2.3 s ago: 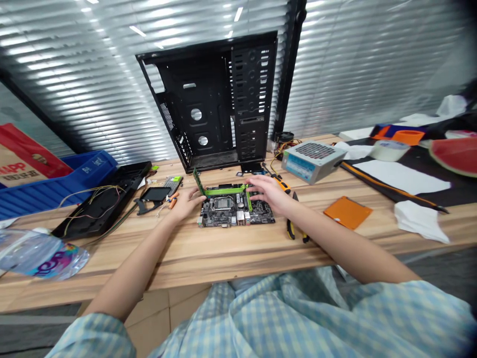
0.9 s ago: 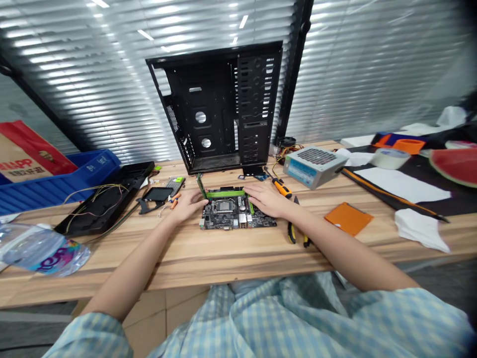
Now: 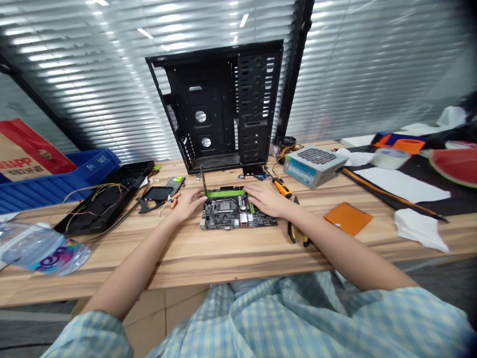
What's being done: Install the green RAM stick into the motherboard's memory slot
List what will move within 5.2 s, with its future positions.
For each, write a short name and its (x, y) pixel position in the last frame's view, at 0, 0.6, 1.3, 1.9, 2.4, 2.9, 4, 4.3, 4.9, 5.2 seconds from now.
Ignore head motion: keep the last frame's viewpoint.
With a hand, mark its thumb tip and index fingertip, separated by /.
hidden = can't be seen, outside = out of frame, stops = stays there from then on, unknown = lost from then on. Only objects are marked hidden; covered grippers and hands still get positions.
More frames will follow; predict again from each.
left hand: (208, 197)/(208, 192) (208, 199)/(207, 189) (208, 197)/(207, 190) (199, 194)/(199, 185) (190, 197)/(189, 187) (191, 198)/(191, 188) (199, 201)/(207, 193) (203, 200)/(209, 199) (206, 201)/(206, 198) (205, 201)/(203, 201)

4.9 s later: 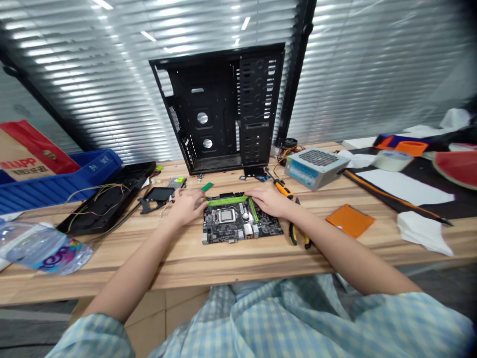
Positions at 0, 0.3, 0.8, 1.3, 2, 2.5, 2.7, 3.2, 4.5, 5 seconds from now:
left hand: (207, 202)/(207, 199) (206, 202)/(205, 202) (210, 200)/(202, 209) (209, 200)/(202, 209) (207, 198)/(203, 206) stops
right hand: (253, 198)/(243, 196) (255, 197)/(245, 196) (247, 197)/(250, 199) (242, 192)/(251, 196) (244, 194)/(246, 197) (244, 195)/(245, 197) (245, 195)/(245, 198) (240, 195)/(245, 195) (240, 196)/(244, 196) (243, 197)/(244, 199)

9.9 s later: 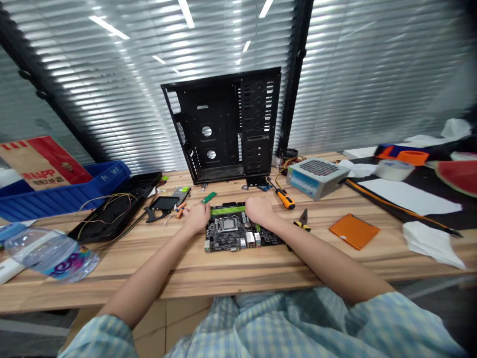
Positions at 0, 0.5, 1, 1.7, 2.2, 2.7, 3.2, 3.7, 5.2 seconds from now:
right hand: (251, 208)/(249, 210) (252, 208)/(249, 211) (252, 207)/(250, 209) (248, 200)/(264, 195) (246, 202)/(268, 204) (247, 201)/(266, 205) (249, 201)/(266, 206) (249, 201)/(268, 206) (248, 206)/(249, 206)

